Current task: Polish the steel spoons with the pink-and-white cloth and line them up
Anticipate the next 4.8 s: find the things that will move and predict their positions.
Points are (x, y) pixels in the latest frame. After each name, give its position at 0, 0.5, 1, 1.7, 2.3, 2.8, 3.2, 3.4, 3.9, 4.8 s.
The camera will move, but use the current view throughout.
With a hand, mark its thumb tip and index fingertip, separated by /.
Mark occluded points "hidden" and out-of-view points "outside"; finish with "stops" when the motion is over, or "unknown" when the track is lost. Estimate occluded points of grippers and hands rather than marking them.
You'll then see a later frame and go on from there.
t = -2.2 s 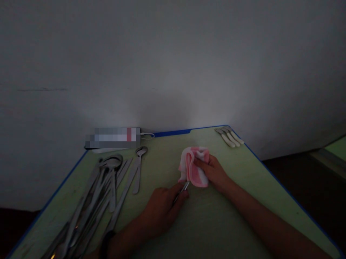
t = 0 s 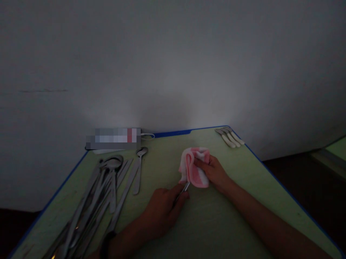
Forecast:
pink-and-white cloth: (194, 167) (194, 167) (195, 165) (190, 172) (192, 170) (198, 161) (188, 149) (177, 152) (192, 177) (196, 194)
round-bowled steel spoon: (186, 187) (186, 187) (187, 187) (184, 190) (186, 189) (192, 186) (185, 171) (178, 171) (191, 176) (199, 187)
left hand: (187, 195)/(188, 197) (188, 195)/(189, 197) (188, 195)/(188, 198) (187, 195)/(187, 201) (187, 198)/(190, 202) (189, 209)/(194, 206) (183, 190)/(185, 204) (179, 185)/(184, 194) (177, 185)/(176, 196) (180, 187)/(185, 194)
right hand: (194, 161)/(191, 158) (194, 161)/(191, 158) (198, 157)/(194, 164) (194, 165)/(189, 162) (201, 161)/(193, 173) (202, 154)/(200, 153) (193, 142)/(187, 152) (182, 144)/(178, 156) (190, 167)/(187, 172) (197, 186)/(197, 187)

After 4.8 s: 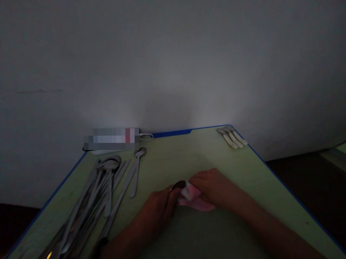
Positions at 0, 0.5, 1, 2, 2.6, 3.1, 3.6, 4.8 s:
pink-and-white cloth: (194, 198) (220, 183) (198, 199) (200, 192) (202, 192) (197, 167) (194, 163) (193, 165)
round-bowled steel spoon: (197, 191) (199, 176) (201, 190) (176, 178) (166, 173) (173, 196) (176, 201) (185, 194)
left hand: (177, 190)/(182, 197) (175, 183)/(178, 206) (176, 194)/(184, 194) (171, 179)/(176, 179) (164, 169)/(170, 173) (177, 182)/(181, 193) (180, 187)/(185, 197) (185, 202)/(190, 195)
right hand: (195, 189)/(195, 190) (211, 175)/(208, 177) (197, 192)/(198, 193) (194, 178)/(197, 186) (196, 176)/(198, 184) (207, 156)/(196, 157) (206, 155)/(195, 160) (199, 161)/(196, 158)

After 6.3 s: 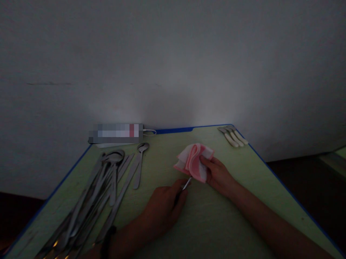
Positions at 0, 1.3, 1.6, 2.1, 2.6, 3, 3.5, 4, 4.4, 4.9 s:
pink-and-white cloth: (194, 162) (196, 167) (197, 164) (194, 163) (196, 162) (204, 154) (194, 160) (202, 180) (192, 188) (207, 180)
round-bowled steel spoon: (185, 186) (187, 185) (190, 184) (187, 184) (190, 180) (197, 183) (194, 176) (209, 177) (197, 181) (193, 175)
left hand: (186, 192)/(191, 181) (187, 192)/(187, 203) (187, 191)/(188, 204) (188, 187)/(186, 200) (188, 186)/(187, 198) (190, 202)/(195, 205) (189, 185)/(190, 195) (178, 180)/(179, 184) (183, 179)/(178, 195) (175, 176)/(171, 194)
right hand: (200, 157)/(197, 154) (201, 170)/(198, 160) (203, 157)/(203, 167) (200, 161)/(197, 158) (205, 156)/(203, 172) (211, 151)/(207, 151) (204, 156)/(201, 170) (204, 176)/(200, 176) (196, 184)/(193, 181) (209, 177)/(203, 177)

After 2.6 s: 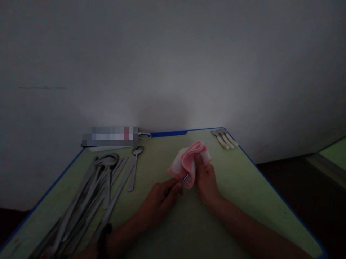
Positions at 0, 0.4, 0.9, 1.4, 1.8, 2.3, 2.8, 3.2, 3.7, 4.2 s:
pink-and-white cloth: (189, 163) (197, 154) (187, 160) (195, 180) (186, 188) (200, 180) (189, 186) (208, 173) (193, 194) (204, 176)
round-bowled steel spoon: (184, 180) (190, 183) (187, 176) (201, 177) (190, 181) (186, 176) (183, 182) (187, 174) (185, 188) (186, 174)
left hand: (181, 186)/(180, 197) (183, 201)/(188, 204) (182, 185)/(184, 194) (172, 180)/(173, 185) (177, 179)/(171, 195) (170, 177)/(165, 194) (174, 178)/(169, 196) (165, 172)/(169, 197) (171, 185)/(169, 199) (169, 180)/(166, 190)
right hand: (197, 157)/(196, 172) (202, 152)/(199, 152) (196, 157)/(194, 170) (197, 176)/(193, 176) (189, 184)/(186, 182) (201, 177)/(196, 178) (194, 182)/(191, 181) (204, 165)/(204, 171) (194, 189)/(195, 189) (204, 168)/(202, 172)

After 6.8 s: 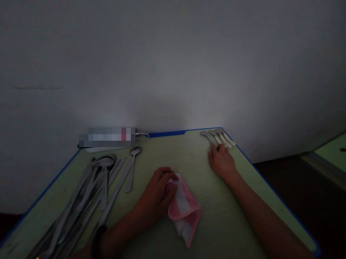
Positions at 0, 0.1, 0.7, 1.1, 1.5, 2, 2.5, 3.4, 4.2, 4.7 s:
pink-and-white cloth: (184, 208) (184, 207) (175, 209) (169, 197) (169, 197) (169, 197) (169, 197) (169, 197) (167, 183) (192, 162)
long steel spoon: hidden hidden hidden hidden (93, 201) (101, 203) (106, 201) stops
shiny steel spoon: hidden hidden hidden hidden hidden hidden hidden (86, 198) (116, 186) (157, 185)
left hand: (175, 184)/(180, 181) (174, 184)/(179, 178) (149, 169)/(151, 160) unknown
right hand: (211, 153)/(213, 145) (210, 152)/(213, 144) (164, 201)/(164, 181) (162, 183)/(161, 170) (163, 182)/(161, 170) (163, 181)/(162, 170) (164, 181)/(161, 169) (164, 181)/(160, 169) (166, 187)/(167, 177) (193, 166)/(194, 161)

